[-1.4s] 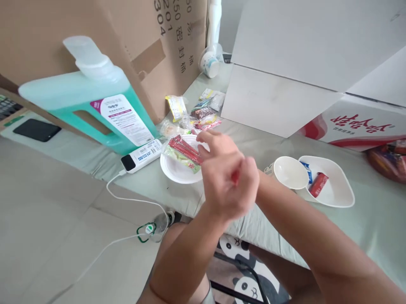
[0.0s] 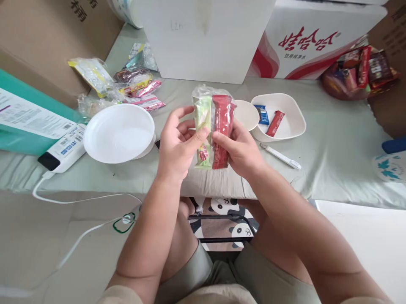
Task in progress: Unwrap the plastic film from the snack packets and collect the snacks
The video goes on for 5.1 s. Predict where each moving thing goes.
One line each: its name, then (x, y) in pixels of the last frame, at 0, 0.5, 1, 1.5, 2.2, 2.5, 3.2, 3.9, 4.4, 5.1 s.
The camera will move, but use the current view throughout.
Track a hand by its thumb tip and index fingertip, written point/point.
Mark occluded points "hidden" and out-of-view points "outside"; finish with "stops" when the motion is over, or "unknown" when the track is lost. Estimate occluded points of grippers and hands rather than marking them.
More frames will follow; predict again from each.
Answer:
bunch of red and green snack packets: (213, 131) (228, 138) (275, 158) (268, 156) (247, 166) (243, 165) (243, 158) stops
clear plastic film: (213, 127) (228, 136) (277, 161) (268, 159) (248, 171) (244, 171) (242, 161) stops
white utility knife: (280, 156) (280, 156) (280, 156) (280, 156) (280, 156) (280, 156) (280, 156) (278, 154) (261, 167) (260, 165)
left hand: (214, 125)/(195, 111) (225, 146)/(224, 137) (269, 177)/(275, 174) (275, 173)/(271, 154) (252, 159)/(255, 148) (241, 160)/(253, 145) (243, 156)/(253, 149) (243, 164)/(250, 159) (249, 167)/(244, 158) (246, 175)/(249, 157)
right hand: (209, 132)/(214, 123) (231, 142)/(231, 131) (296, 157)/(300, 128) (278, 149)/(281, 139) (254, 158)/(246, 153) (254, 167)/(244, 159) (244, 176)/(242, 176) (281, 158)/(281, 148) (260, 165)/(259, 172) (255, 163)/(257, 175)

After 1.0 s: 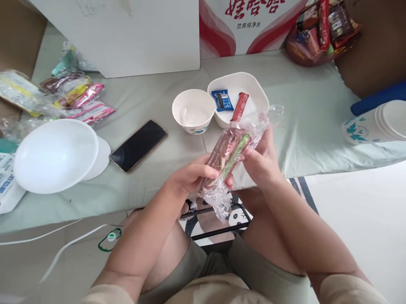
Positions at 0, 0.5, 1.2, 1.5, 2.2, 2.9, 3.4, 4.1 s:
bunch of red and green snack packets: (227, 155) (229, 150) (212, 164) (208, 164) (206, 156) stops
clear plastic film: (230, 158) (229, 153) (213, 170) (209, 170) (206, 159) (208, 157) stops
white utility knife: (252, 143) (252, 143) (252, 143) (252, 143) (252, 143) (248, 141) (224, 162) (224, 160)
left hand: (221, 178)/(231, 171) (235, 168)/(235, 146) (215, 155)/(217, 142) (206, 158)/(213, 140) (206, 154)/(216, 144) (210, 162)/(215, 155) (214, 164)/(208, 156) (214, 173)/(214, 153)
right hand: (244, 151)/(252, 114) (235, 141)/(239, 129) (218, 153)/(208, 150) (220, 163)/(206, 157) (209, 175)/(208, 176) (250, 145)/(249, 135) (217, 164)/(222, 168) (215, 161)/(222, 172)

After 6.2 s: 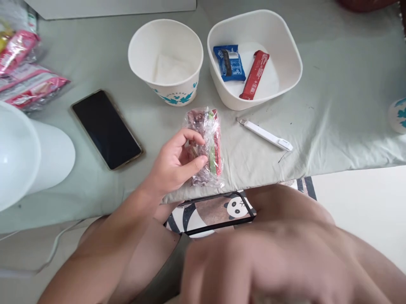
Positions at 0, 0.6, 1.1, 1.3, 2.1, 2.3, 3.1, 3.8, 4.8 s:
bunch of red and green snack packets: (205, 145) (207, 166) (206, 158) (203, 149) (200, 145) (204, 145) (210, 150) (220, 155) (314, 28)
clear plastic film: (205, 149) (211, 164) (218, 146) (211, 139) (215, 142) (207, 143) (203, 143) (213, 157) (128, 143)
left hand: (209, 159)/(200, 148) (210, 167)/(203, 127) (204, 152)/(201, 131) (204, 149)/(193, 132) (195, 157)/(184, 130) (192, 151)/(178, 127) (193, 133)/(183, 143) (192, 141)/(209, 139) (78, 104)/(82, 90)

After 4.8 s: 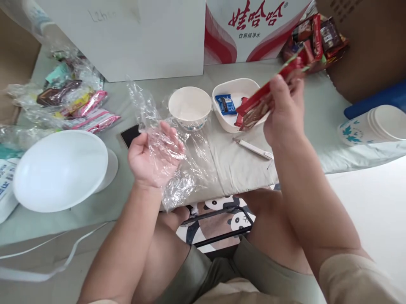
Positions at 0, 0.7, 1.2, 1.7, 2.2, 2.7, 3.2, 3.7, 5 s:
bunch of red and green snack packets: (270, 93) (245, 97) stops
clear plastic film: (170, 154) (194, 159) (195, 172) (226, 172) (222, 164) (222, 151) (227, 149) (236, 150) (218, 147)
left hand: (148, 132)/(155, 126) (174, 137)/(179, 135) (185, 136)/(192, 144) (207, 155)/(201, 144) (180, 149)/(182, 141) (175, 144)/(174, 135) (174, 129)/(183, 138) (188, 144)/(187, 140) (184, 151)/(174, 132)
right hand: (272, 85)/(284, 77) (247, 122)/(246, 121) (237, 148)/(232, 133) (254, 131)/(256, 133) (281, 120)/(277, 112) (259, 136)/(270, 117) (255, 139)/(262, 137) (274, 133)/(273, 127) (257, 147)/(267, 138)

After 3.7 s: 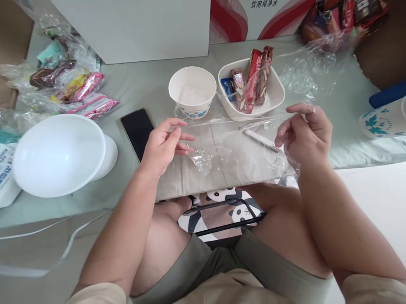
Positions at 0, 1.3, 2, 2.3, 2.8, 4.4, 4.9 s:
clear plastic film: (241, 139) (221, 136) (219, 148) (210, 157) (223, 140) (217, 154) (219, 151)
left hand: (188, 132)/(187, 128) (183, 139)/(174, 118) (188, 158)/(183, 114) (190, 161)/(187, 115) (215, 141)/(220, 138) (213, 155)/(211, 136) (212, 155)/(210, 133)
right hand: (286, 120)/(286, 113) (265, 136)/(278, 126) (298, 124)/(305, 112) (234, 162)/(235, 162) (228, 144)/(237, 148) (233, 145)/(227, 134) (237, 145)/(226, 130)

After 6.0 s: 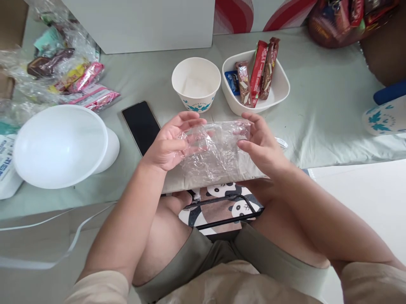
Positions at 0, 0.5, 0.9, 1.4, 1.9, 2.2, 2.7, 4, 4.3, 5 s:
clear plastic film: (216, 149) (223, 137) (218, 138) (219, 141) (223, 148) (230, 149) (227, 145) (197, 87) hidden hidden
left hand: (194, 148)/(197, 119) (197, 123)/(201, 119) (206, 135)/(203, 131) (201, 138)/(196, 133) (199, 131)/(196, 124) (226, 159)/(227, 141) (225, 147)/(220, 135) (176, 117)/(179, 129) (182, 125)/(179, 136) (179, 132)/(183, 133)
right hand: (233, 145)/(239, 117) (238, 131)/(248, 136) (233, 143)/(233, 137) (243, 140)/(245, 147) (229, 158)/(239, 164) (230, 158)/(225, 151) (230, 145)/(235, 125) (197, 91)/(205, 90) (171, 81)/(172, 84) (84, 125)/(75, 119)

